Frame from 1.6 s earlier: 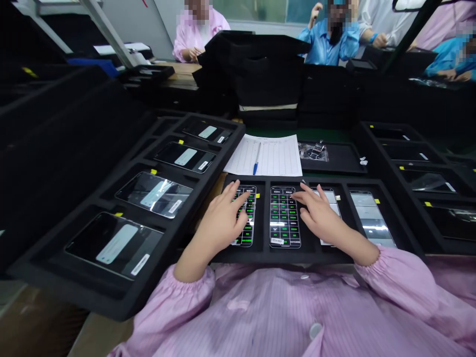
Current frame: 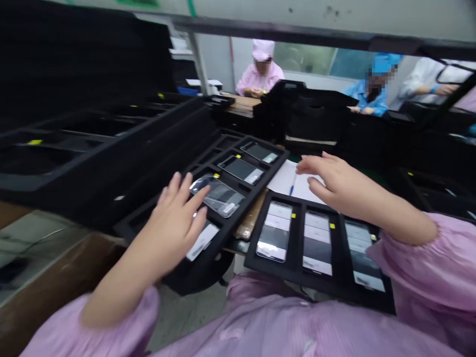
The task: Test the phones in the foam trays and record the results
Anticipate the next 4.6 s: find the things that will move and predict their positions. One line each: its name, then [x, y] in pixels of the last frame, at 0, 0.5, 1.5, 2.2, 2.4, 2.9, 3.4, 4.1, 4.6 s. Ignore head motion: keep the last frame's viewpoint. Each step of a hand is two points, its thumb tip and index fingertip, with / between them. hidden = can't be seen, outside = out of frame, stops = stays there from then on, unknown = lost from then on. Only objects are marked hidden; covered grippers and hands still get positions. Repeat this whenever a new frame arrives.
left hand: [208, 212]/[211, 192] [281, 217]/[282, 206] [286, 239]/[280, 223] [322, 244]/[321, 225] [332, 241]/[335, 224] unknown
right hand: [309, 183]/[295, 179] [340, 241]/[325, 226] [382, 245]/[365, 234] [388, 267]/[369, 255] [404, 268]/[384, 254] [434, 276]/[415, 260] [408, 260]/[389, 242] [249, 169]/[242, 171] [239, 186]/[230, 189]

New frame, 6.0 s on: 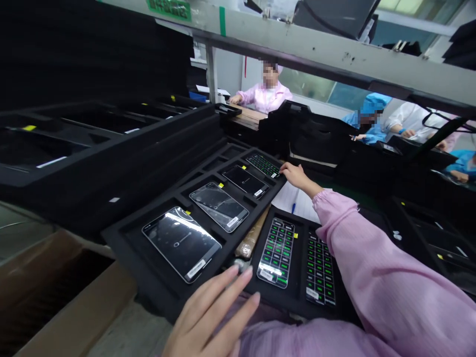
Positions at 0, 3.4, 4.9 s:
smartphone with yellow tag: [277, 252] hidden [286, 246]
smartphone with yellow tag: hidden [445, 312] [421, 296]
right hand: [286, 168]/[280, 169] [448, 283]/[439, 270] unknown

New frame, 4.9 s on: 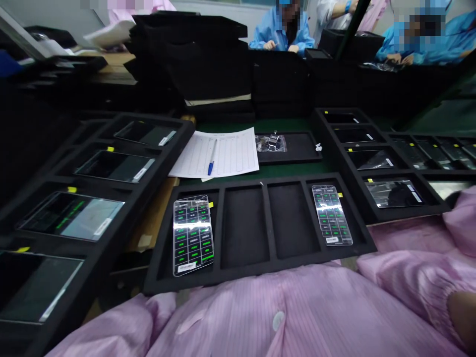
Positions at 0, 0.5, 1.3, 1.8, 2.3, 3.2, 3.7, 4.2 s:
black foam tray: [97, 188] [97, 188] [97, 188] [97, 188] [97, 188] [97, 188] [121, 190] [261, 209]
smartphone with yellow tag: [36, 288] [36, 288] [36, 288] [36, 288] [36, 288] [36, 288] outside [180, 221]
smartphone with yellow tag: [74, 216] [74, 216] [74, 216] [74, 216] [74, 216] [74, 216] [66, 229] [235, 210]
smartphone with yellow tag: [115, 166] [115, 166] [115, 166] [115, 166] [115, 166] [115, 166] [145, 161] [286, 198]
smartphone with yellow tag: [145, 133] [145, 133] [145, 133] [145, 133] [145, 133] [145, 133] [164, 119] [330, 191]
smartphone with yellow tag: hidden [302, 209] [286, 210] [286, 210] [286, 210] [286, 210] [286, 210] hidden

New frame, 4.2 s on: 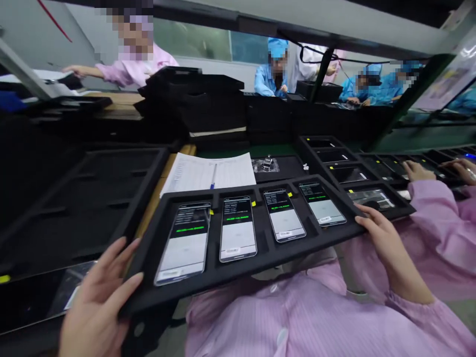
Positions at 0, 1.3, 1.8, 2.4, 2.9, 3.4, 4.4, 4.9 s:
black foam tray: [262, 224] [268, 213] stops
smartphone with yellow tag: [186, 241] [193, 222] [175, 228] [194, 232] stops
smartphone with yellow tag: [238, 227] [247, 216] [247, 216] [246, 219] [250, 197] [240, 191] [230, 199] [257, 216]
small metal test plug: hidden hidden [240, 258] [284, 222] [280, 232] [291, 230] [310, 216] [331, 212]
right hand: [354, 216]/[352, 206] [241, 272]/[234, 261] [229, 266]/[246, 272] [284, 215]/[289, 230] [276, 241]/[273, 241] [276, 236]/[281, 243] [310, 219]/[317, 230] [329, 206]/[335, 216]

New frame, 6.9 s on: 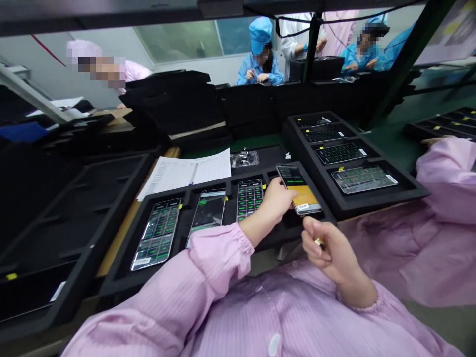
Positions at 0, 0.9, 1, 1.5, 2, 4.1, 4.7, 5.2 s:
black foam tray: [231, 210] [231, 210] [231, 210] [231, 210] [231, 210] [235, 234] [27, 231] [62, 223]
smartphone with yellow tag: [158, 233] [158, 233] [158, 233] [158, 233] [158, 233] [106, 273] outside outside
smartphone with yellow tag: [207, 214] [207, 214] [207, 214] [207, 214] [207, 214] [210, 233] [1, 250] [39, 246]
smartphone with yellow tag: [250, 199] [250, 199] [250, 199] [250, 199] [250, 199] [257, 214] [69, 201] [79, 202]
smartphone with yellow tag: [298, 188] [294, 198] [294, 198] [294, 198] [294, 198] [288, 203] [98, 173] [105, 172]
small metal test plug: [318, 241] [320, 229] [323, 227] [311, 221] [298, 214] hidden [300, 217] [280, 216]
left hand: [299, 193]/[293, 179] [276, 190]/[271, 179] [235, 190]/[229, 181] [197, 230]/[205, 224] [201, 233]/[207, 219] [49, 295]/[84, 271] outside [109, 267]/[117, 250]
right hand: [311, 223]/[315, 232] [321, 221]/[326, 241] [323, 221]/[329, 240] [311, 214]/[321, 231] [297, 208]/[307, 224] unknown

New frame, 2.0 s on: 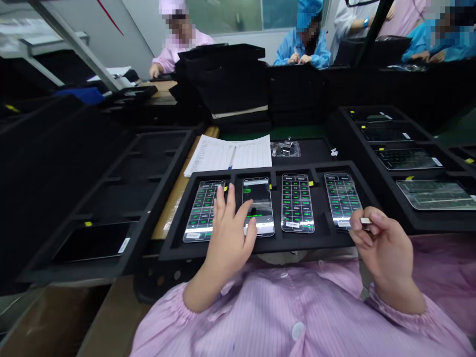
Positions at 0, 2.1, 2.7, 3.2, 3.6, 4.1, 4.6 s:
black foam tray: [277, 208] [274, 223] [106, 184] [131, 183] stops
smartphone with yellow tag: [202, 210] [166, 236] [18, 277] [72, 264] stops
smartphone with yellow tag: [258, 206] [253, 218] [91, 198] [117, 200] stops
smartphone with yellow tag: [297, 203] [302, 208] [135, 163] [144, 165] stops
smartphone with yellow tag: [343, 198] [341, 205] [158, 141] [166, 141] stops
smartphone with yellow tag: hidden hidden [217, 217] [217, 217] [220, 211] [240, 196] [247, 197]
small metal test plug: [365, 220] hidden [361, 223] [337, 217] [300, 211] [269, 223] [273, 233]
left hand: [252, 218]/[254, 204] [127, 245]/[149, 229] outside/[31, 256] [174, 232]/[176, 217] [221, 208]/[202, 198] [243, 196]/[241, 193] [254, 199]/[250, 188]

